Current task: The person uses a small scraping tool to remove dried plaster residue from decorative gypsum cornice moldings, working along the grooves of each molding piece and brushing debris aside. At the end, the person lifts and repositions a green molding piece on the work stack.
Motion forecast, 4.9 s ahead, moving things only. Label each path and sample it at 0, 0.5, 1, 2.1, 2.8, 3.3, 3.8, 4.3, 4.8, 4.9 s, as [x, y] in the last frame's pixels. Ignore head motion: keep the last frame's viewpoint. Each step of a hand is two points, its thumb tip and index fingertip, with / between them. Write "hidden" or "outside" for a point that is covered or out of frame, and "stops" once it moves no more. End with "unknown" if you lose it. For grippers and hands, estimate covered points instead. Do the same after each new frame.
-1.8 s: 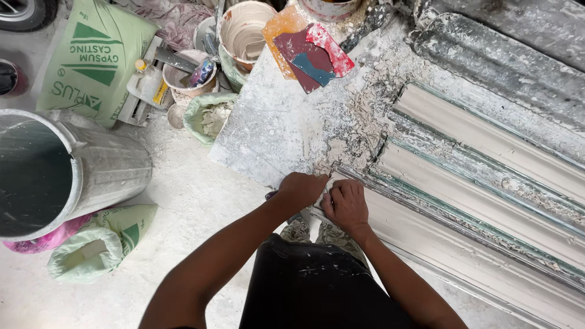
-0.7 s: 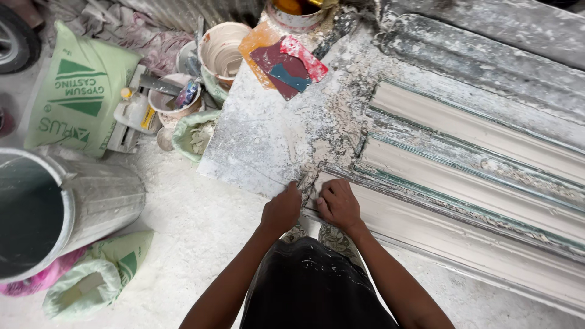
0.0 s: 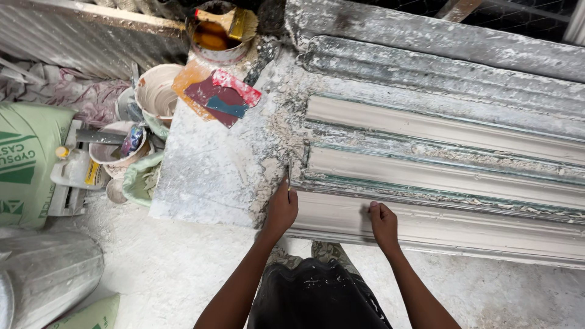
small metal scraper with dark handle: [289, 178] [325, 160] [338, 146] [383, 154] [432, 165] [525, 178] outside [565, 200] outside outside
left hand: [293, 189]/[286, 174] [325, 170]/[322, 171] [342, 162]/[335, 157] [378, 168]/[369, 161] [421, 168]/[424, 159] [518, 179]/[516, 173] [583, 191]/[578, 185] [539, 195]/[559, 198] outside outside
right hand: [372, 202]/[366, 212] [392, 193]/[384, 195] [428, 199]/[418, 201] [429, 203]/[436, 196] [453, 236]/[460, 228] [513, 269]/[520, 261] [574, 264]/[578, 257] outside outside outside

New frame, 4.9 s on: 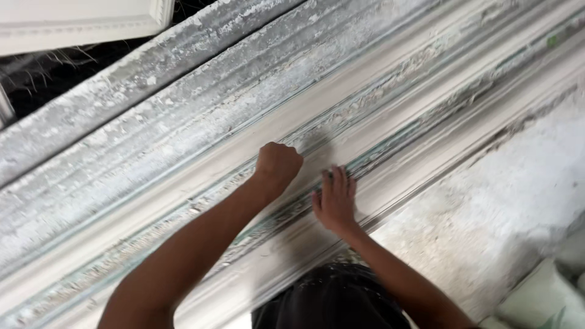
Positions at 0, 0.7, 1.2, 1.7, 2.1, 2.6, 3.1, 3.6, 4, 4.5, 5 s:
small metal scraper with dark handle: [295, 164] [286, 168] [307, 159] [316, 154] [253, 181] [300, 153] [366, 115] [357, 133] [321, 153] [324, 148] [355, 128]
left hand: [283, 169]/[284, 172] [269, 183]/[276, 172] [288, 181]/[294, 168] [306, 171]/[303, 169] [249, 189]/[248, 178] [292, 164]/[289, 156] [359, 124]/[358, 116] [347, 150]/[344, 144] [305, 171]/[313, 156] [302, 166]/[314, 152] [336, 147]/[346, 134]
right hand: [315, 191]/[326, 171] [396, 138]/[403, 117] [397, 139]/[405, 116] [397, 139]/[405, 117] [396, 139]/[405, 117] [397, 139]/[404, 116] [398, 140]/[404, 118] [396, 144]/[403, 123] [395, 143]/[402, 121] [401, 151]/[404, 129] [474, 85]/[482, 66]

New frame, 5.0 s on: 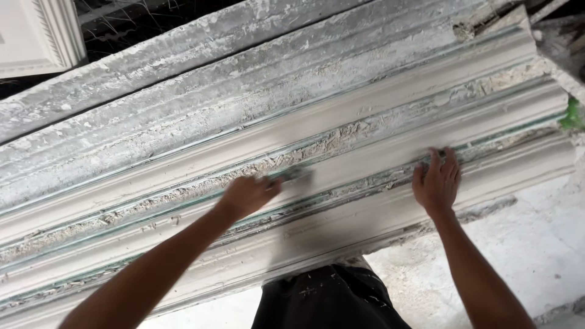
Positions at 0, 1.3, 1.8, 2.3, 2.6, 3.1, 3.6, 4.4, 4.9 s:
small metal scraper with dark handle: [289, 175] [295, 175] [308, 171] [323, 166] [393, 144] [415, 136] [338, 150] [414, 133] [395, 138]
left hand: [264, 190]/[277, 180] [280, 185]/[290, 175] [293, 181]/[302, 169] [292, 180]/[311, 167] [369, 156]/[385, 144] [401, 147]/[406, 136] [323, 164]/[323, 150] [385, 150]/[395, 138] [380, 153]/[382, 140]
right hand: [420, 163]/[433, 145] [416, 163]/[432, 146] [417, 164]/[433, 149] [416, 164]/[433, 148] [417, 166]/[432, 150] [415, 166]/[430, 151] [413, 168]/[427, 154] [496, 134]/[515, 115] [490, 138]/[509, 120]

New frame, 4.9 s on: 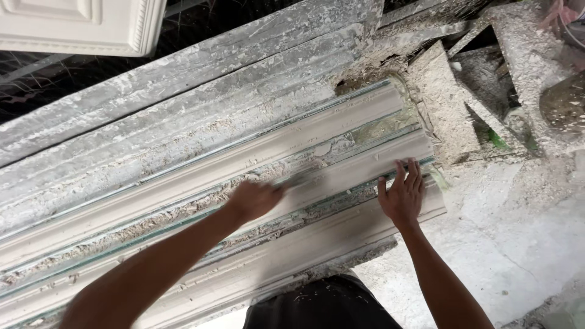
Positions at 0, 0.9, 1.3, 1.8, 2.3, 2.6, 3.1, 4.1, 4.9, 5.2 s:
small metal scraper with dark handle: [294, 182] [324, 169] [388, 147] [405, 142] [402, 139] [420, 134] [267, 186] [181, 216] outside outside
left hand: [279, 198]/[283, 184] [304, 180]/[312, 172] [373, 158]/[381, 147] [391, 153]/[391, 148] [386, 156]/[385, 152] [405, 150]/[410, 138] [257, 197]/[261, 181] [173, 232]/[171, 218] outside outside
right hand: [383, 178]/[398, 161] [381, 180]/[397, 162] [381, 182]/[398, 164] [380, 184]/[398, 165] [380, 181]/[397, 164] [381, 182]/[399, 166] [379, 183]/[396, 167] [385, 172]/[401, 155] [143, 327]/[143, 321] outside

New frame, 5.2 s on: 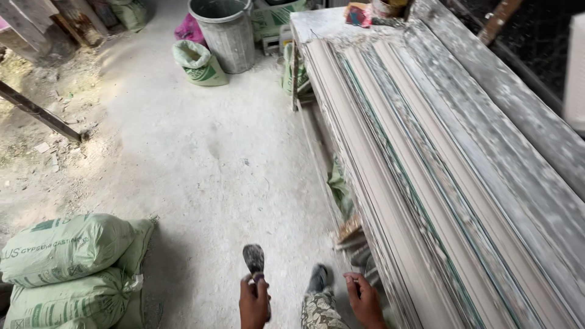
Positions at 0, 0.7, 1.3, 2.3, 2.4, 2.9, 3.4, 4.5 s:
small metal scraper with dark handle: [254, 264] [313, 149] [317, 116] [311, 92] [312, 97] [308, 83] [302, 69] [307, 83]
left hand: [263, 278]/[256, 274] [320, 158]/[314, 164] [313, 111]/[318, 122] [312, 107]/[308, 98] [314, 109]/[308, 103] [306, 90]/[304, 85] [303, 81]/[301, 78] [293, 78]/[300, 82]
right hand: [349, 280]/[346, 278] [318, 169]/[323, 151] [313, 113]/[317, 115] [328, 108]/[332, 96] [327, 107]/[331, 95] [327, 107]/[331, 96] [326, 107]/[331, 95] [323, 128]/[336, 121]

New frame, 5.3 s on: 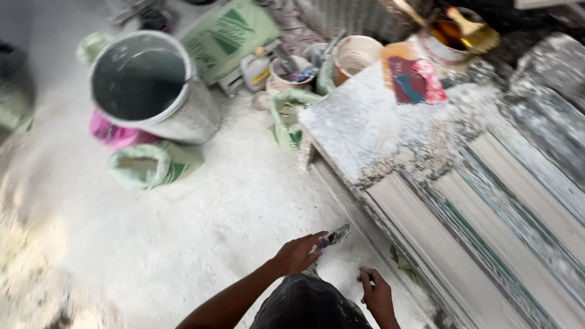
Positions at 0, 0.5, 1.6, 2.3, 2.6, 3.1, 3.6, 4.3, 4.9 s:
small metal scraper with dark handle: [333, 239] [356, 280] [401, 266] [400, 268] outside outside outside outside outside
left hand: [320, 254]/[326, 233] [347, 302]/[342, 281] [380, 264]/[388, 263] [378, 270]/[384, 269] outside outside outside outside outside
right hand: [364, 274]/[362, 274] [379, 285]/[375, 277] outside outside outside outside outside outside outside

